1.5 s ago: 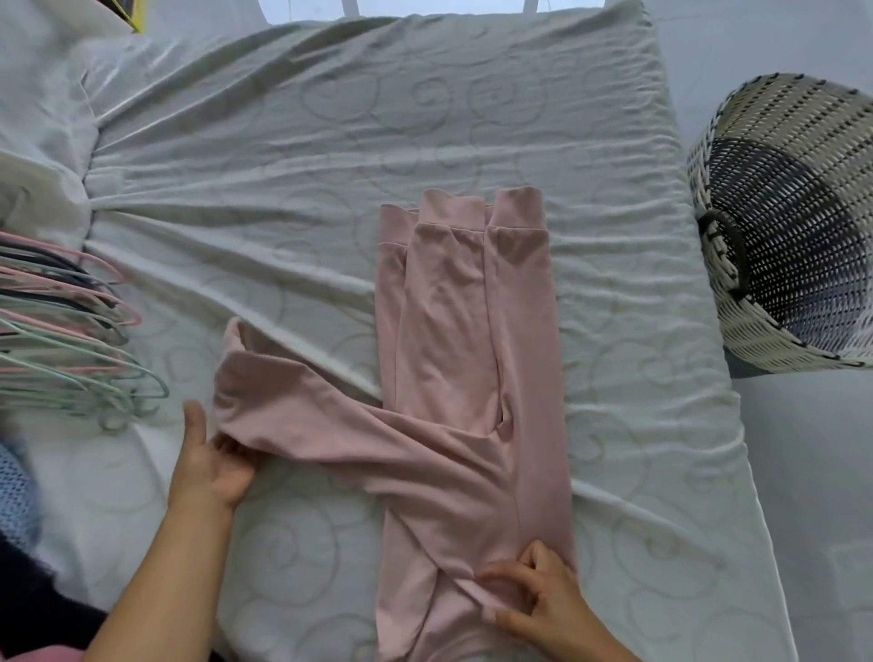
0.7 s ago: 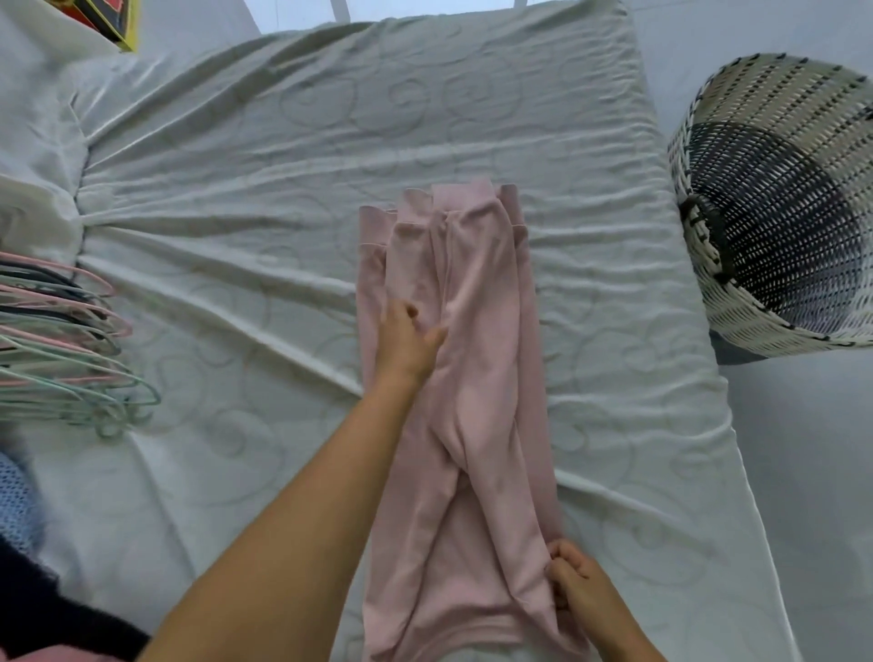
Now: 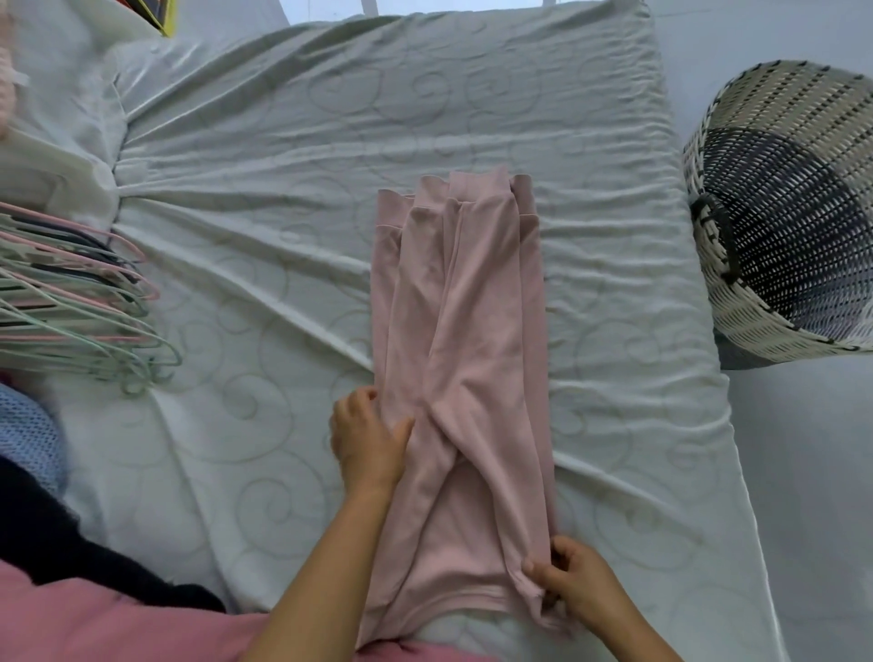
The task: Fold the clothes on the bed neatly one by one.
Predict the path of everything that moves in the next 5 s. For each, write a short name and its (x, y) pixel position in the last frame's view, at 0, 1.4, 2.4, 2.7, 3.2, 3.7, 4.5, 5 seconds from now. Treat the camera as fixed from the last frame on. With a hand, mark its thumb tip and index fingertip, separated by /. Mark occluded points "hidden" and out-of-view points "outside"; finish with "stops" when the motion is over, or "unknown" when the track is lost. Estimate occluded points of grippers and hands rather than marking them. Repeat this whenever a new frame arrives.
light pink lettered sweatshirt: (464, 410) (456, 388) (471, 276) (552, 158) (653, 108) hidden hidden hidden
dark pink trousers: (109, 625) (109, 625) (109, 625) (109, 625) (109, 625) (109, 625) outside outside
left hand: (409, 420)/(373, 399) (358, 430)/(387, 436) (414, 307)/(412, 291) (451, 180)/(468, 148) (506, 198)/(470, 186) (509, 349)/(486, 336) outside outside
right hand: (522, 568)/(531, 569) (560, 438)/(557, 450) (531, 300)/(526, 298) (613, 158)/(612, 146) (670, 186)/(671, 190) (630, 317)/(643, 296) (172, 585)/(147, 588) outside

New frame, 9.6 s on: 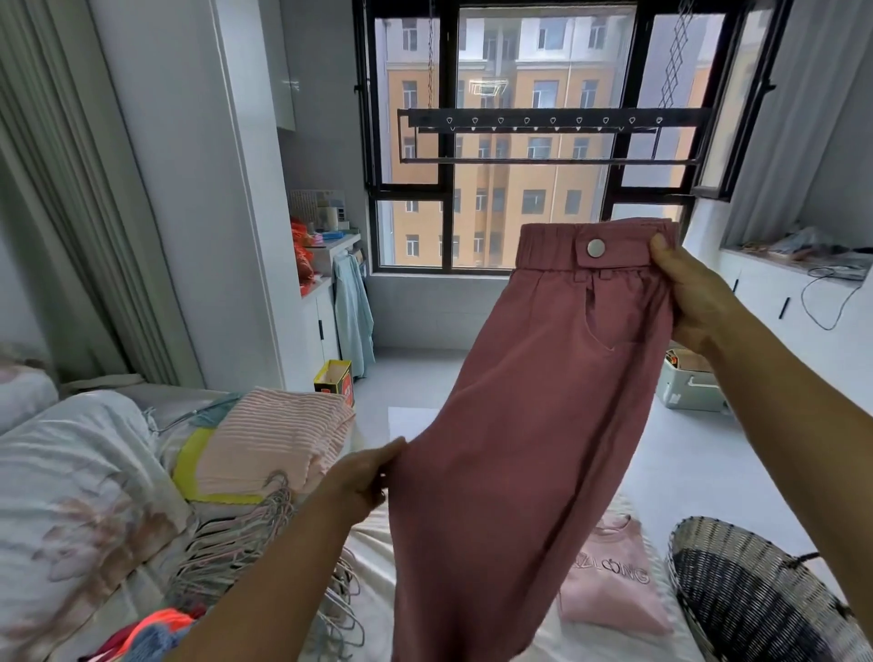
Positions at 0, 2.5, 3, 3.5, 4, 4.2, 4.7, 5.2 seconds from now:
dark pink trousers: (511, 471) hidden outside outside (439, 642) (455, 567) outside outside

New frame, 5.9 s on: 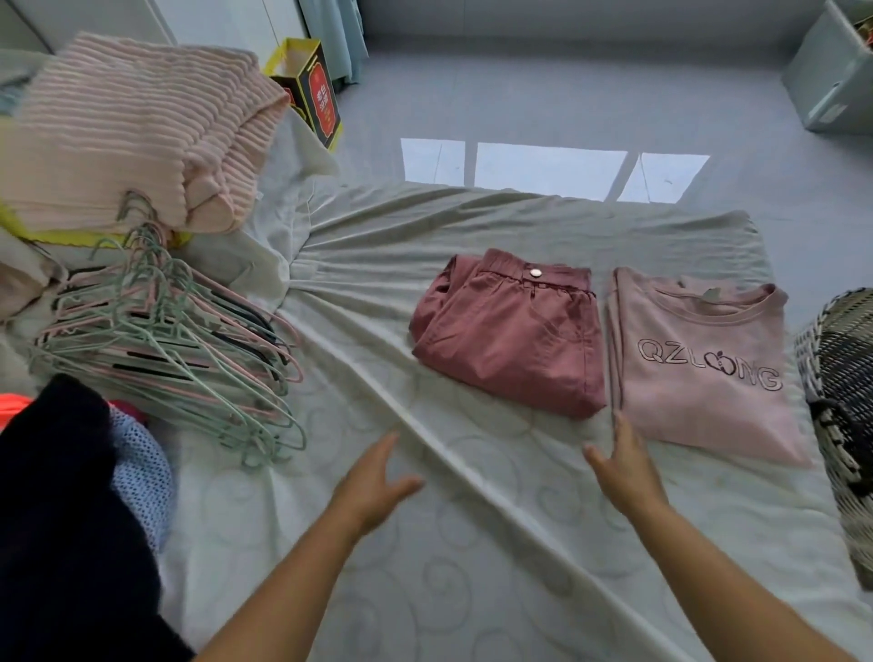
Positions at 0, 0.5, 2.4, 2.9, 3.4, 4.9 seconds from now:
left hand: (422, 473)/(393, 429) (85, 642)/(70, 620) unknown
right hand: (583, 446)/(610, 414) (472, 593)/(470, 549) unknown

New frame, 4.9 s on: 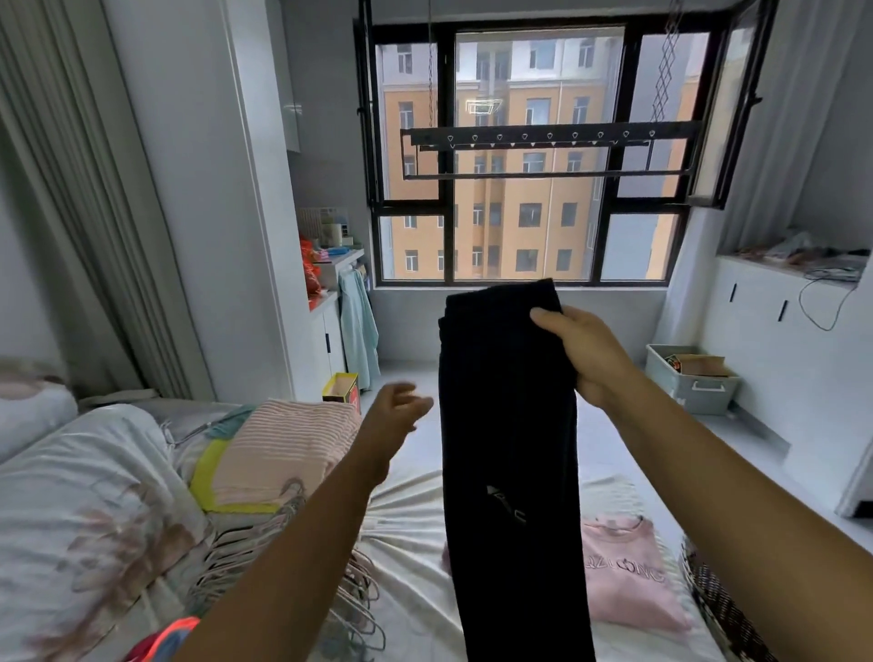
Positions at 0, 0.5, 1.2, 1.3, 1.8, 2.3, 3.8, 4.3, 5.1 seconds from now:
black sweatpants: (516, 485) (538, 465) (559, 456) (548, 448) (509, 373) (577, 418) outside (487, 589) outside
left hand: (430, 396)/(423, 386) (426, 456)/(483, 495) (425, 444)/(426, 448) (420, 444)/(413, 446) (411, 359)/(402, 361) (438, 503)/(415, 506) outside (447, 577)/(455, 583) outside
right hand: (530, 311)/(518, 310) (602, 255)/(586, 260) (670, 284)/(652, 280) (654, 282)/(632, 279) (615, 238)/(593, 238) (637, 346)/(625, 346) outside (527, 568)/(518, 575) outside

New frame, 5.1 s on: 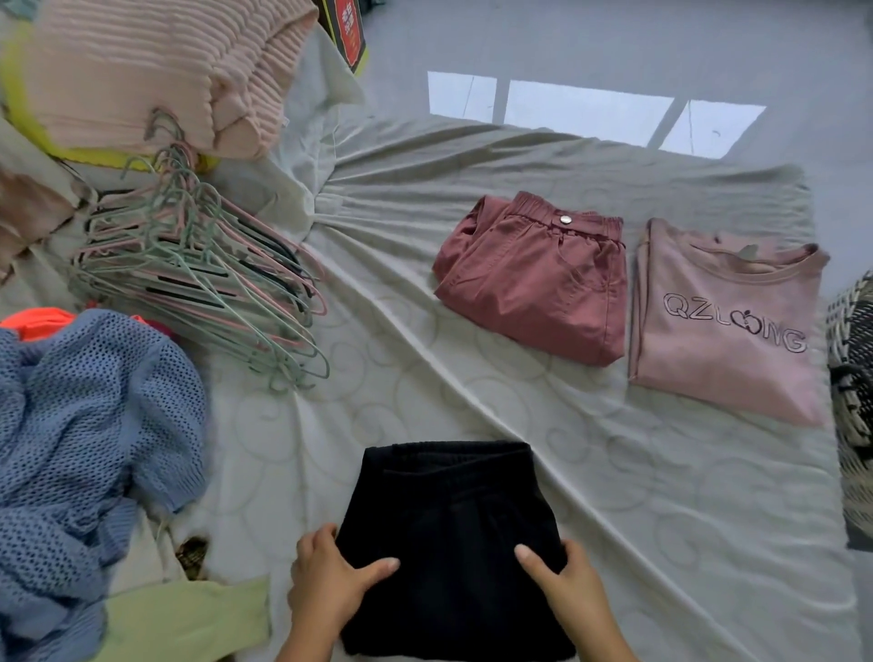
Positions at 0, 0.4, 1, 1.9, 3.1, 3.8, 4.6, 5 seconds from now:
black sweatpants: (453, 553) (491, 471) (554, 258) (551, 279) stops
blue knit sweater: (82, 464) (82, 464) (82, 464) (82, 464) (92, 496) (76, 493) (332, 550) outside
left hand: (395, 558)/(333, 521) (414, 476)/(417, 444) (487, 274)/(456, 257) (371, 434)/(359, 413) outside outside outside unknown
right hand: (515, 550)/(533, 544) (547, 484)/(556, 472) (598, 306)/(626, 288) (569, 403)/(600, 368) (122, 350)/(157, 341) (143, 335)/(157, 348) outside unknown

